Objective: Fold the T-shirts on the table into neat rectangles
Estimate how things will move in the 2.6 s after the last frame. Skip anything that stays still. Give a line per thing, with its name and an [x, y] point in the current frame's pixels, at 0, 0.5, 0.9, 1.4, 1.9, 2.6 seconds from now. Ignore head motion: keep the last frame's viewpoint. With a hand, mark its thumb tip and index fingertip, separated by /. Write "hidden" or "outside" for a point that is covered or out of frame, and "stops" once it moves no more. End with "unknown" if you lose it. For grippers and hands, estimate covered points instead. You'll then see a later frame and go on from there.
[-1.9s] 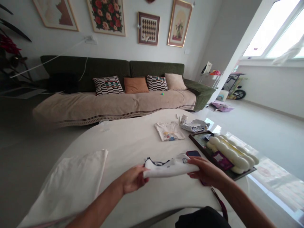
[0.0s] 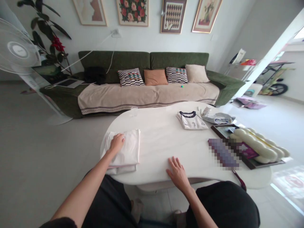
white T-shirt with pink print: [123, 149] [121, 148] [116, 149] [118, 172] [135, 171] [152, 154]
left hand: [124, 139]/[125, 136] [133, 133]/[134, 134] [132, 153]/[135, 155] [132, 183]/[138, 167] [101, 169]/[111, 163] [178, 204]/[179, 174]
right hand: [169, 171]/[169, 159] [170, 171]/[170, 159] [159, 172]/[160, 154] [156, 169]/[149, 170] [167, 170]/[160, 166] [187, 176]/[179, 172]

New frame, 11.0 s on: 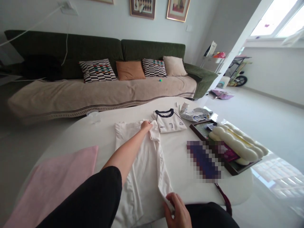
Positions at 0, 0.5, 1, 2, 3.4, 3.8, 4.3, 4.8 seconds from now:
white T-shirt with pink print: [143, 172] [134, 172] [135, 173] [137, 172] [130, 180] [127, 184] [120, 213] [126, 177]
left hand: [153, 124]/[151, 124] [135, 120]/[132, 118] [131, 126]/[131, 127] [144, 123]/[145, 119] outside outside outside [114, 154]/[116, 153]
right hand: [166, 203]/[166, 202] [156, 217]/[152, 215] [146, 222]/[138, 203] [144, 218]/[139, 205] [164, 227]/[142, 219] [159, 222]/[139, 223] outside [133, 149]/[134, 149]

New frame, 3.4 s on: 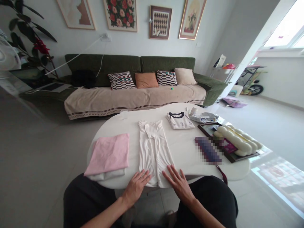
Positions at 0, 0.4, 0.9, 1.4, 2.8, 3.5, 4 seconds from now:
white T-shirt with pink print: [155, 152] [153, 155] [152, 164] [151, 152] [152, 148] [156, 138] [156, 147]
left hand: [140, 184]/[152, 177] [138, 189]/[152, 183] [134, 206]/[149, 202] [143, 136]/[144, 137] [141, 135]/[140, 133] [141, 156]/[148, 151] [143, 139]/[143, 136]
right hand: [177, 182]/[164, 173] [174, 181]/[161, 176] [178, 202]/[163, 195] [156, 134]/[156, 136] [162, 134]/[163, 129] [177, 145]/[174, 139] [142, 173]/[141, 161]

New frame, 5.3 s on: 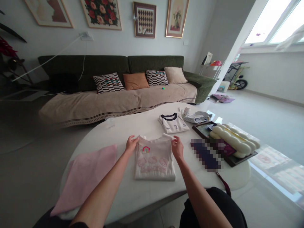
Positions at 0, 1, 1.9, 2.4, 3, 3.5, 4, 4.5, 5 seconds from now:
white T-shirt with pink print: [155, 158] [150, 181] [153, 155] [158, 117] [174, 95] [170, 110] [163, 115] stops
pink T-shirt: [88, 177] [88, 177] [88, 177] [88, 177] [88, 177] [88, 177] [97, 178] [116, 186] [109, 158]
light gray T-shirt: [69, 215] [69, 215] [69, 215] [69, 215] [69, 215] [69, 215] [69, 215] outside [94, 206]
left hand: [139, 139]/[137, 138] [141, 172]/[140, 174] [143, 171]/[141, 171] [147, 165]/[150, 161] [168, 113]/[166, 111] [142, 148]/[142, 148] [97, 186]/[95, 175] [90, 183]/[91, 177] unknown
right hand: [173, 142]/[173, 138] [171, 172]/[171, 170] [171, 172]/[172, 172] [179, 163]/[177, 161] [190, 110]/[190, 111] [171, 135]/[170, 129] [144, 165]/[142, 156] [135, 165]/[134, 163] [108, 123]/[108, 121]

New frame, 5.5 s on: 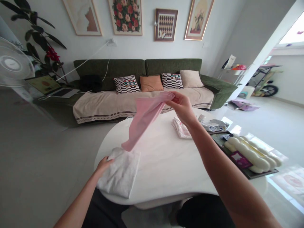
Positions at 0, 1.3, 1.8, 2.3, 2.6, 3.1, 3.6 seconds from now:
pink T-shirt: [145, 117] [177, 169] [164, 99] [156, 154] [156, 161] [158, 161] [157, 156]
light gray T-shirt: [120, 172] [111, 168] stops
left hand: [111, 159]/[110, 159] [136, 145]/[128, 148] [120, 74]/[122, 73] [125, 182]/[133, 181] [124, 191]/[129, 190] [153, 155]/[151, 146] [154, 156]/[150, 145]
right hand: [166, 99]/[165, 96] [227, 141]/[231, 144] [218, 85]/[222, 86] [192, 176]/[188, 178] [197, 184]/[191, 184] [177, 165]/[174, 159] [170, 155]/[172, 148]

